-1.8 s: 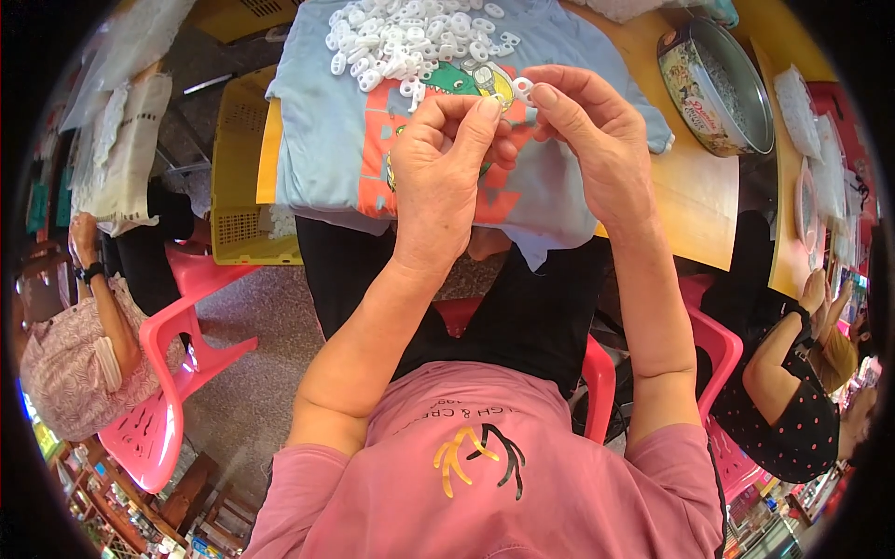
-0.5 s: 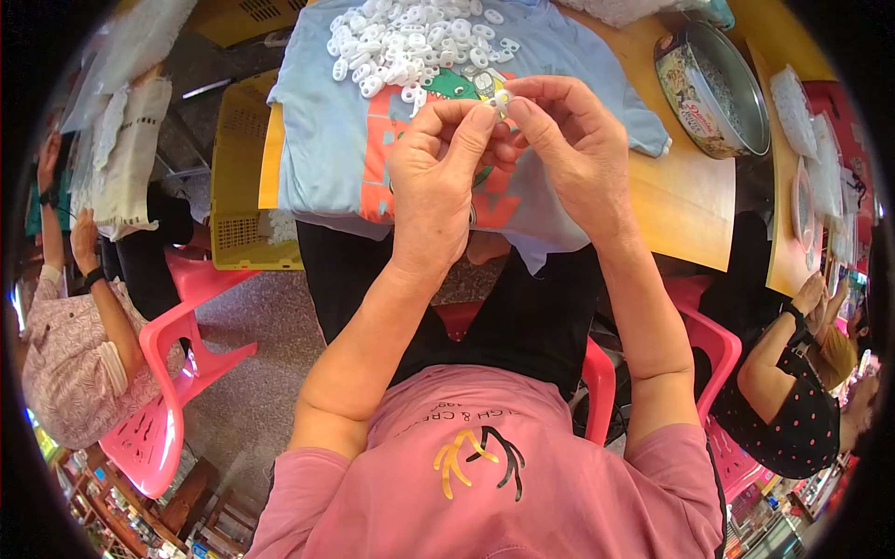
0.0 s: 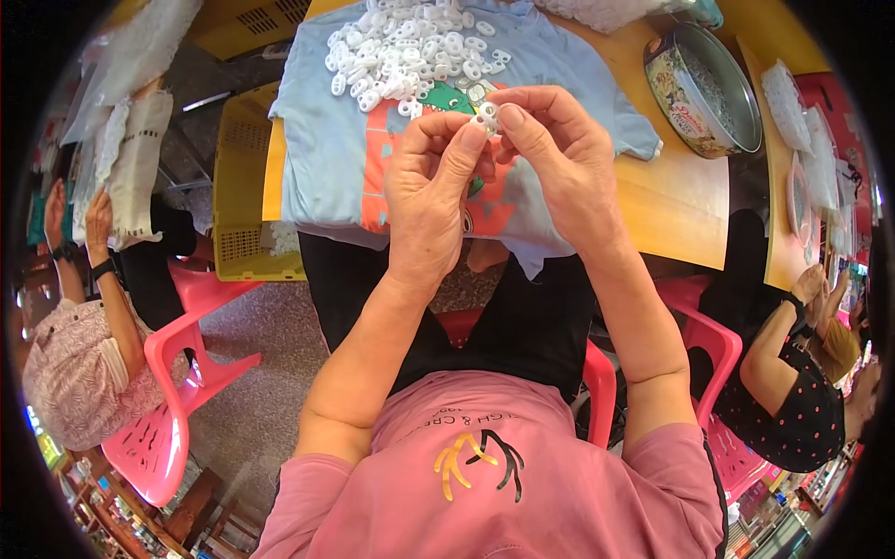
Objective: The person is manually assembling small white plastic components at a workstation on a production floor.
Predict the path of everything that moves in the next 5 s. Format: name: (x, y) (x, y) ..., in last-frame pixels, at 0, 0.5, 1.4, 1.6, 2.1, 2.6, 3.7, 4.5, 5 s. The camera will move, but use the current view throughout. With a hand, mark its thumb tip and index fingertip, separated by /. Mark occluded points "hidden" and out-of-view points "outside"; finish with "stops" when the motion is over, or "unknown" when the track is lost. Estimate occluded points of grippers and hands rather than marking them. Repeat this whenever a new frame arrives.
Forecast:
white oval plastic piece: (488, 112) (473, 127) (451, 151) (451, 150) (448, 49) hidden hidden hidden hidden
white oval plastic piece: (480, 123) (471, 141) hidden hidden hidden hidden hidden hidden hidden
white oval plastic piece: hidden hidden hidden hidden hidden hidden (478, 85) (506, 134) (505, 129)
left hand: (469, 129)/(475, 124) (450, 135)/(465, 99) (434, 171)/(477, 127) (435, 170)/(472, 123) (472, 133)/(484, 95) (510, 197)/(547, 197) (504, 177)/(508, 161) (501, 145)/(495, 126) (497, 140)/(493, 132)
right hand: (510, 113)/(492, 102) (497, 124)/(469, 113) (477, 150)/(444, 136) (475, 149)/(445, 137) (459, 42)/(442, 32) (416, 100)/(400, 91) (485, 82)/(473, 78) (526, 121)/(510, 122) (528, 128)/(511, 129)

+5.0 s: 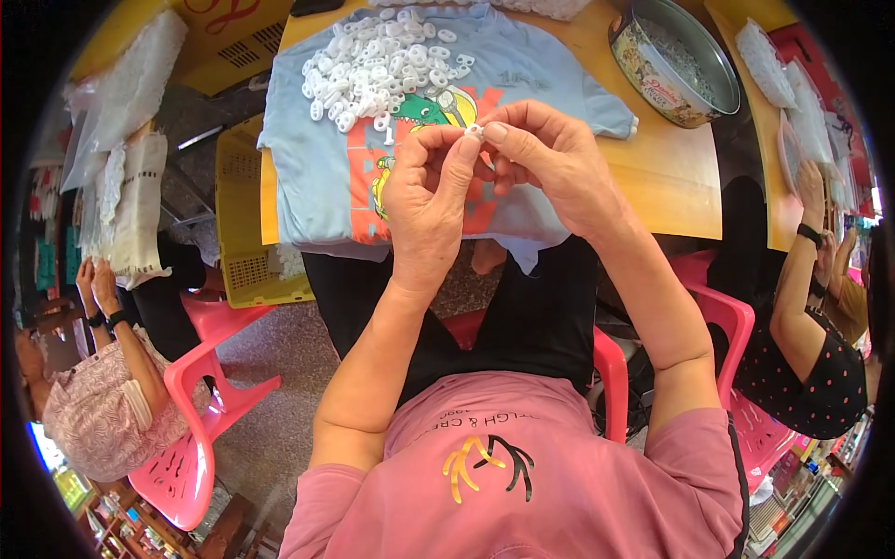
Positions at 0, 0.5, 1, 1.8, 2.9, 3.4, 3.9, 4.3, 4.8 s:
white oval plastic piece: (474, 131) (484, 149) (483, 152) (482, 153) (476, 147) (473, 143) (473, 143) (467, 140) (467, 138)
small metal spring clip: hidden hidden hidden hidden (526, 85) (486, 133) (481, 136) (475, 139) (478, 143)
left hand: (468, 143)/(465, 136) (481, 154)/(478, 152) (479, 161)/(478, 155) (479, 161)/(474, 155) (467, 155)/(467, 149) stops
right hand: (494, 127)/(481, 131) (521, 134)/(520, 125) (539, 100)/(530, 87) (542, 100)/(541, 88) (541, 83)/(524, 85) (501, 124)/(489, 127) (495, 126)/(482, 131) (486, 133)/(480, 134) (484, 135)/(476, 134)

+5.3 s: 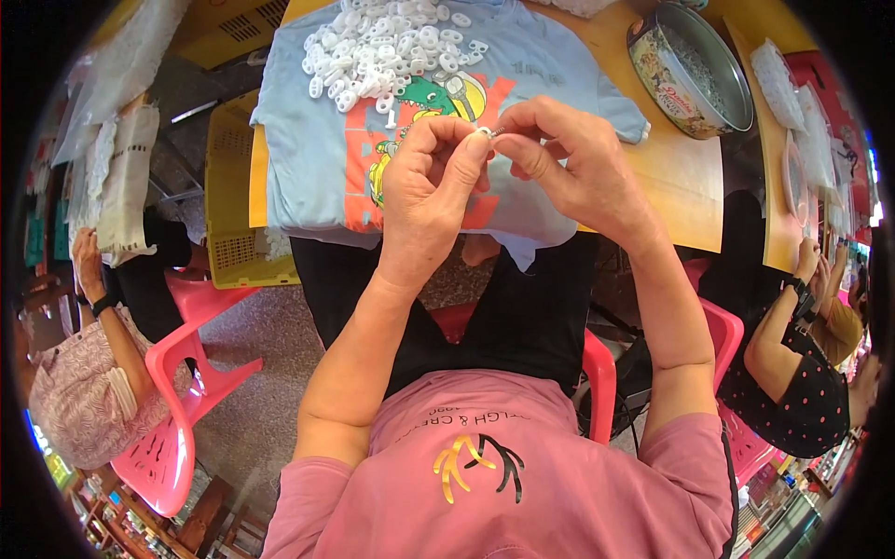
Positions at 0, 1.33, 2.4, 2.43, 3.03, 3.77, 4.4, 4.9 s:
right hand: (508, 138)/(505, 128) (510, 138)/(511, 130) (500, 140)/(500, 128) (501, 137)/(502, 126) (502, 133)/(507, 139) (490, 147)/(502, 144) (451, 68)/(469, 57) (499, 74)/(499, 84)

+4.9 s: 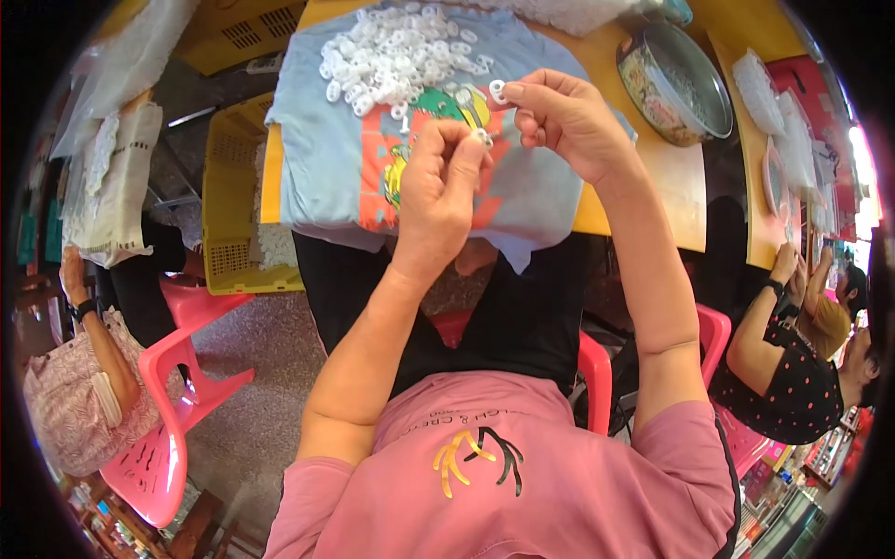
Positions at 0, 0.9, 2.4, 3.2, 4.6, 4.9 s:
white oval plastic piece: (499, 92) (501, 110) (493, 120) (498, 126) (499, 120) (493, 124)
right hand: (509, 85)/(507, 96) (521, 113)/(512, 106) (506, 131)/(509, 117) (512, 136)/(514, 125) (510, 131)/(517, 117) (508, 137)/(510, 122)

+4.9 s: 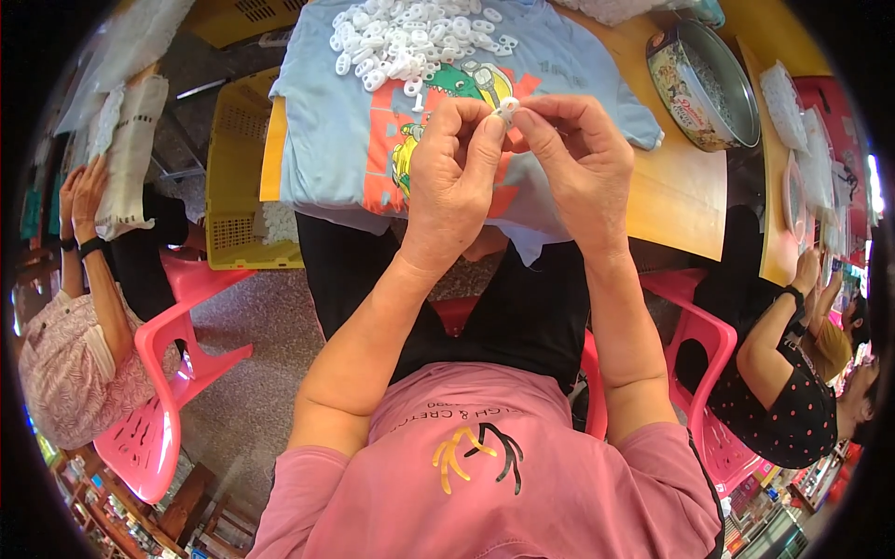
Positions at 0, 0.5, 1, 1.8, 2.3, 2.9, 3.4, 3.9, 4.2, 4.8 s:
white oval plastic piece: (501, 113) (493, 112) (491, 125) (480, 144) (483, 151) hidden hidden hidden hidden hidden
white oval plastic piece: (509, 106) (502, 101) (499, 112) (486, 126) (486, 139) (479, 138) (296, 42) hidden hidden hidden
left hand: (500, 124)/(499, 125) (489, 116)/(492, 119) (488, 127)/(479, 86) (480, 159)/(491, 76) (486, 165)/(498, 109) (491, 158)/(502, 116) (497, 118)/(496, 77) (550, 187)/(562, 175) stops
right hand: (524, 120)/(527, 105) (519, 108)/(520, 99) (525, 115)/(507, 98) (514, 129)/(490, 116) (512, 141)/(498, 142) (512, 139)/(500, 137) (323, 21)/(322, 10) (430, 68)/(424, 59) (453, 63)/(444, 52) (454, 73)/(450, 58)

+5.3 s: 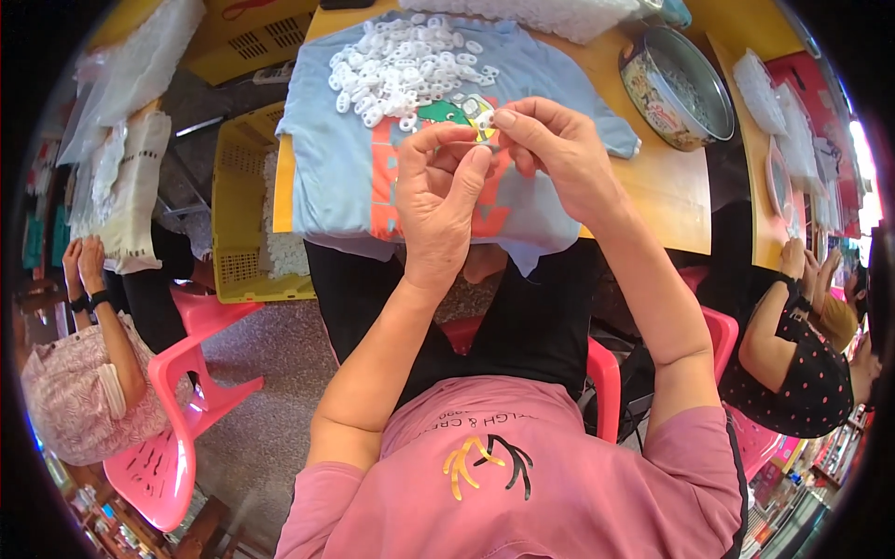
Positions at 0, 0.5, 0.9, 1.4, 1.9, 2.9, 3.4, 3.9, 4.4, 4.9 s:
white oval plastic piece: (487, 120) (499, 145) (501, 140) (492, 151) (497, 158) (507, 164) (493, 158) (494, 151) stops
left hand: (482, 153)/(463, 130) (490, 154)/(486, 140) (490, 153)/(489, 142) (485, 156)/(485, 148) (491, 164)/(491, 158) (496, 166)/(499, 156) (484, 162)/(488, 150) (485, 156)/(483, 149) (486, 156)/(484, 153) (491, 158)/(486, 158)
right hand: (503, 115)/(493, 124) (517, 139)/(512, 133) (519, 139)/(506, 143) (515, 151)/(513, 149) (538, 109)/(542, 104) (534, 138)/(518, 128) (518, 138)/(500, 136) (522, 138)/(502, 142) (517, 140)/(502, 150) (509, 153)/(513, 147)

